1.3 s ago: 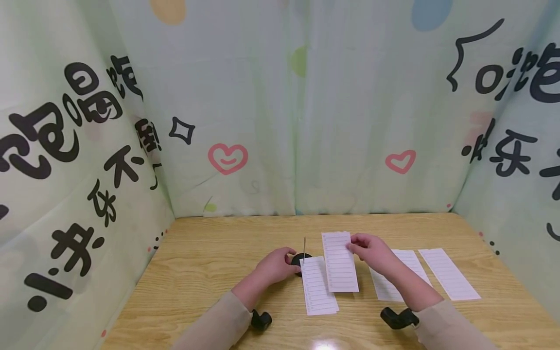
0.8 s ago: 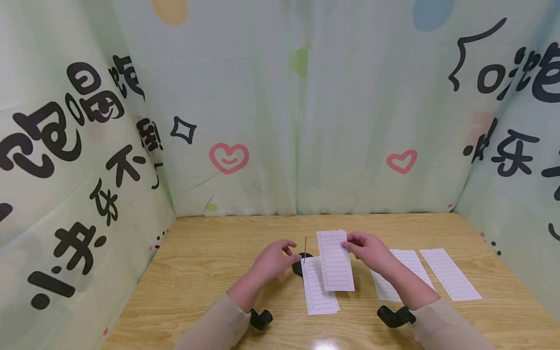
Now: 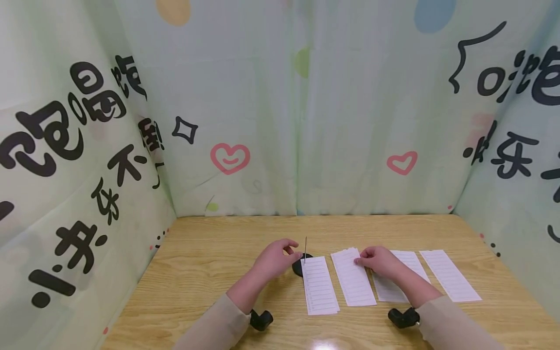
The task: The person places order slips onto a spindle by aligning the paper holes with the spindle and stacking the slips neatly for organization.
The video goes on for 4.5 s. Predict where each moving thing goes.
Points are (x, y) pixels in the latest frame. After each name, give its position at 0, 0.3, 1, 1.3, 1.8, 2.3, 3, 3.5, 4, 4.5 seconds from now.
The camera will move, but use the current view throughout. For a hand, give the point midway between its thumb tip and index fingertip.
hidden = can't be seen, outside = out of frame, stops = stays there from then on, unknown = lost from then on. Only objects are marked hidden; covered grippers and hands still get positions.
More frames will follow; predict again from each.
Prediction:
white lined order slip: (353, 278) (355, 275) (358, 274) (362, 277) (368, 272) (368, 269) (385, 272) (382, 253) (376, 249) (363, 253)
left hand: (307, 249) (306, 250) (303, 261) stops
right hand: (364, 260) (367, 260) (371, 257) (374, 258) (379, 253) (380, 247) (391, 246) (392, 236) (388, 231) (376, 235)

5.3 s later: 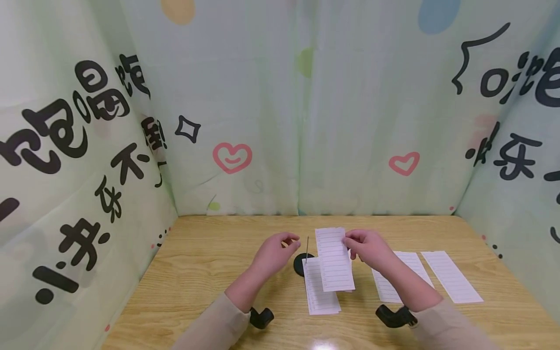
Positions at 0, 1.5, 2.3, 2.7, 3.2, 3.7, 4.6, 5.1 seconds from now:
white lined order slip: (334, 260) (324, 261) (322, 262) (321, 267) (321, 279) (322, 286) stops
left hand: (307, 239) (315, 234) (312, 231) (312, 237) (311, 248) (312, 256) (306, 257) (306, 260)
right hand: (348, 239) (336, 242) (335, 243) (334, 249) (335, 262) (335, 269) (342, 264) (350, 254)

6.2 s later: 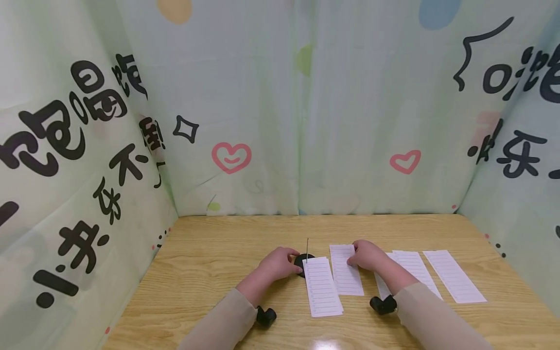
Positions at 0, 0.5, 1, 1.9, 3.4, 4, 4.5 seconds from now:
white lined order slip: (346, 269) (346, 266) (348, 258) (338, 261) (324, 262) stops
left hand: (307, 261) (308, 261) (308, 261) (308, 248) (316, 235) stops
right hand: (357, 253) (357, 244) (358, 237) (350, 241) (335, 240) stops

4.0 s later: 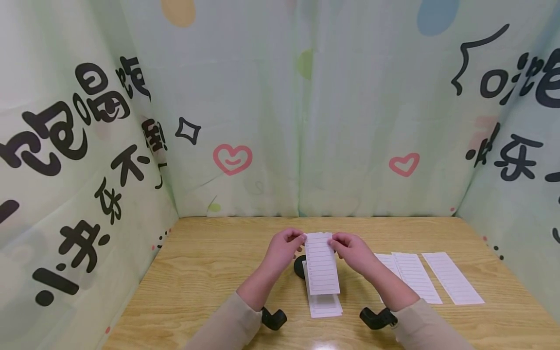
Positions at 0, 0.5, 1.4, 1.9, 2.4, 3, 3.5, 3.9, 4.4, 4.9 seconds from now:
white lined order slip: (322, 263) (323, 263) (322, 271) (325, 277) (326, 285) (327, 288) stops
left hand: (313, 235) (312, 236) (311, 243) (311, 250) (311, 257) (308, 260) stops
right hand: (334, 241) (333, 242) (333, 248) (333, 257) (333, 265) (334, 264) (351, 262) (379, 261) (395, 259) (393, 259)

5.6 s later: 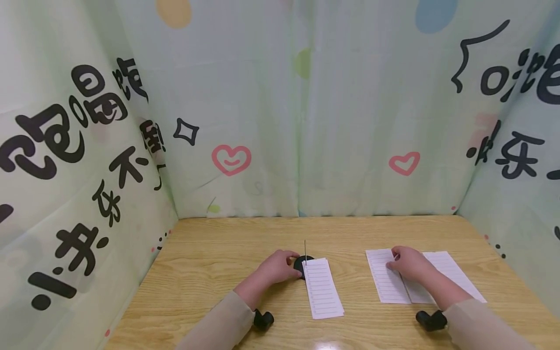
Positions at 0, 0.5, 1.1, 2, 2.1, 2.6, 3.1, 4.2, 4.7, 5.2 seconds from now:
white lined order slip: (386, 277) (381, 273) (368, 266) (336, 260) (333, 261) (326, 263) (324, 266) (322, 263) (322, 263) (322, 274)
left hand: (307, 264) (307, 264) (307, 264) (307, 260) (307, 258) (313, 242) (314, 237) (312, 235) (311, 236) (311, 244)
right hand: (394, 259) (390, 250) (379, 242) (347, 239) (345, 239) (337, 241) (335, 242) (333, 240) (334, 241) (334, 253)

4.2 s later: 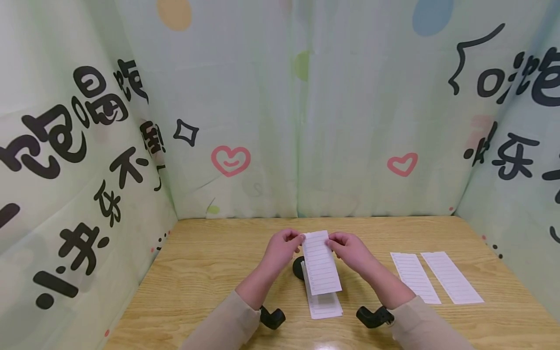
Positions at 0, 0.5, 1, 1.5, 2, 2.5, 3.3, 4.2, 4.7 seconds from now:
white lined order slip: (321, 262) (321, 263) (321, 273) (322, 285) (322, 289) stops
left hand: (311, 235) (310, 236) (310, 244) (311, 255) (310, 260) (308, 260) (308, 264) stops
right hand: (332, 240) (333, 241) (332, 253) (333, 263) (334, 270) (339, 267) (389, 260) (418, 259) (417, 261)

